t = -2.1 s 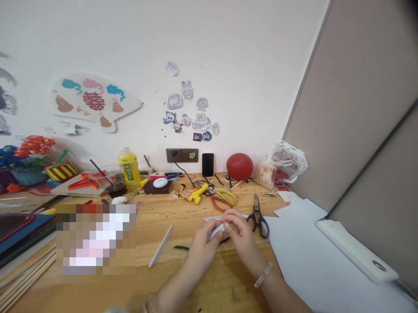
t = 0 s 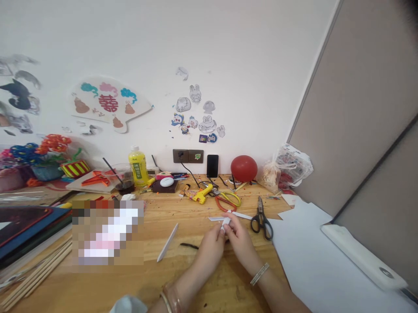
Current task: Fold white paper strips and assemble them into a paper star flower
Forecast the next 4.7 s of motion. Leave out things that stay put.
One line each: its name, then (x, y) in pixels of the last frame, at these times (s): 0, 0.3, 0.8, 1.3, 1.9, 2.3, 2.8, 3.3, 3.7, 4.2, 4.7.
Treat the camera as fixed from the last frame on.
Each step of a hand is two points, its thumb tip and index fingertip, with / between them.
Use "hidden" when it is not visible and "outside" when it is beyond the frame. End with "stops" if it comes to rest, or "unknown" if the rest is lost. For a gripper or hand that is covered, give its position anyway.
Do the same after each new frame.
folded white paper star flower: (225, 223) (225, 225) (225, 219) (226, 220) (228, 223) (228, 220) (220, 224) (221, 230) stops
left hand: (227, 228)/(231, 230) (226, 230)/(231, 232) (228, 223)/(229, 231) (227, 228)/(230, 232) (225, 229)/(232, 232) (223, 226)/(231, 223) (227, 233)/(227, 224) (229, 239)/(227, 235) stops
right hand: (225, 224)/(222, 216) (225, 225)/(222, 219) (227, 219)/(226, 207) (226, 226)/(228, 206) (227, 226)/(229, 208) (227, 222)/(230, 203) (226, 227)/(225, 207) (226, 229)/(224, 209) (222, 239)/(226, 224) (220, 257)/(221, 226) (229, 236)/(223, 229)

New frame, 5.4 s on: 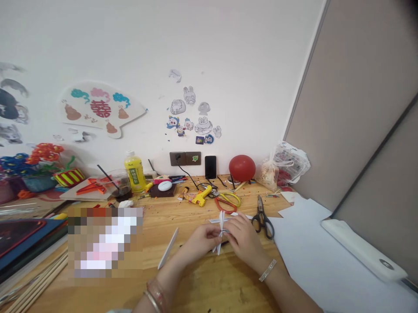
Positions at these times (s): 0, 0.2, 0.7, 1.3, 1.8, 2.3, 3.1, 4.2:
folded white paper star flower: (221, 232) (222, 232) (221, 228) (220, 225) (222, 226) (222, 224) (221, 224) (221, 227)
left hand: (229, 240)/(231, 240) (230, 239)/(233, 237) (228, 236)/(228, 233) (224, 225)/(222, 232) (227, 228)/(222, 218) (221, 235)/(212, 209) (216, 228)/(219, 227) (215, 231)/(220, 234)
right hand: (227, 231)/(222, 234) (226, 230)/(223, 236) (229, 229)/(226, 229) (228, 227)/(227, 232) (225, 226)/(225, 213) (228, 224)/(224, 216) (221, 225)/(215, 229) (221, 226)/(223, 238)

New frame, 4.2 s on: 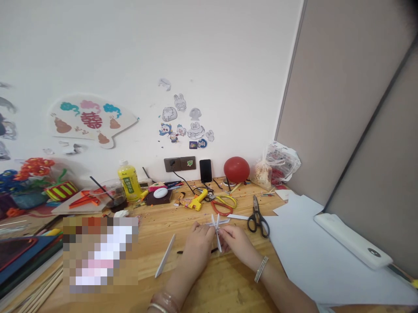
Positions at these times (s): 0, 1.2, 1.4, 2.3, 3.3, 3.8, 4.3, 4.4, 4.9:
folded white paper star flower: (217, 230) (216, 228) (215, 230) (218, 239) (218, 230) (217, 228) (216, 234) (217, 236) (218, 238)
left hand: (211, 235)/(217, 237) (211, 233)/(211, 236) (210, 234)/(212, 235) (220, 241)/(217, 246) (206, 234)/(209, 235) (206, 234)/(209, 235) (215, 226)/(216, 231) (216, 229)/(214, 225) (219, 231)/(221, 235)
right hand: (217, 229)/(219, 241) (218, 233)/(212, 238) (221, 237)/(215, 225) (221, 238)/(219, 243) (227, 230)/(224, 230) (226, 228)/(225, 216) (221, 232)/(220, 230) (221, 231)/(221, 232) (222, 227)/(221, 226)

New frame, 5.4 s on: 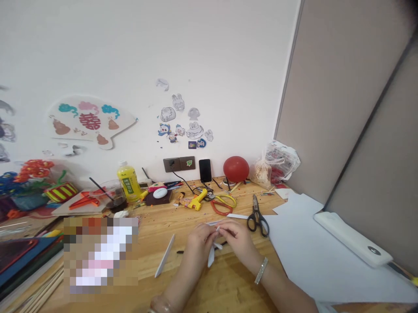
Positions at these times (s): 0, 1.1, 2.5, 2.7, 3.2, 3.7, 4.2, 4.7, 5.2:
folded white paper star flower: (214, 244) (214, 232) (213, 236) (216, 235) (217, 241) (213, 236) (216, 235) (218, 233) (219, 236)
left hand: (217, 232)/(219, 237) (218, 231)/(215, 233) (219, 235)/(209, 232) (218, 233)/(215, 235) (214, 240)/(222, 230) (210, 233)/(207, 236) (211, 234)/(214, 236) (216, 237)/(221, 234) (221, 244)/(218, 245)
right hand: (219, 229)/(216, 230) (222, 226)/(220, 221) (218, 237)/(215, 230) (218, 234)/(218, 236) (218, 237)/(218, 238) (218, 239)/(214, 230) (216, 238)/(214, 231) (219, 235)/(216, 233) (218, 241)/(221, 245)

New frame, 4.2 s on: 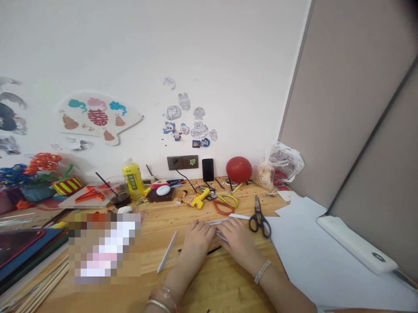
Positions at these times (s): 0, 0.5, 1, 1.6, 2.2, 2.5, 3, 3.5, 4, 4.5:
left hand: (213, 233)/(215, 235) (218, 236)/(223, 233) (223, 243)/(220, 244) (219, 236)/(219, 247) (221, 230)/(217, 225) (225, 235)/(219, 226) (212, 229)/(210, 222) (215, 233)/(217, 237) (213, 232)/(216, 235) (215, 237)/(216, 240)
right hand: (218, 237)/(216, 230) (221, 234)/(218, 232) (219, 240)/(223, 244) (223, 237)/(225, 245) (221, 232)/(217, 221) (225, 228)/(218, 222) (225, 233)/(220, 224) (221, 234)/(217, 234) (222, 232)/(217, 235) (221, 235)/(218, 239)

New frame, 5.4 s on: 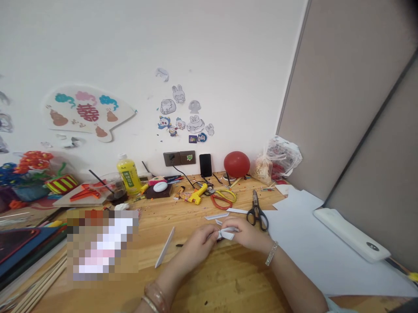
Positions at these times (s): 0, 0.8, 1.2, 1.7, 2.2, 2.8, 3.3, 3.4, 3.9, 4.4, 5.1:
folded white paper star flower: (224, 233) (221, 234) (221, 236) (215, 220) (220, 223) (215, 238) (210, 226) (210, 224) (209, 224) (210, 223) (213, 227)
left hand: (220, 233)/(221, 242) (217, 236)/(218, 244) (217, 238)/(221, 242) (212, 226)/(217, 223) (217, 223)/(213, 227) (220, 233)/(213, 228) (211, 217)/(200, 220) (211, 217)/(200, 217) (211, 218)/(202, 221) (211, 221)/(203, 215) (204, 213)/(207, 213)
right hand: (222, 233)/(222, 238) (222, 235)/(222, 242) (222, 235)/(224, 243) (227, 218)/(223, 212) (223, 218)/(218, 217) (219, 226)/(220, 221) (217, 224)/(220, 231) (224, 215)/(223, 217) (213, 233)/(212, 229) (219, 223)/(221, 224) (215, 230)/(215, 226)

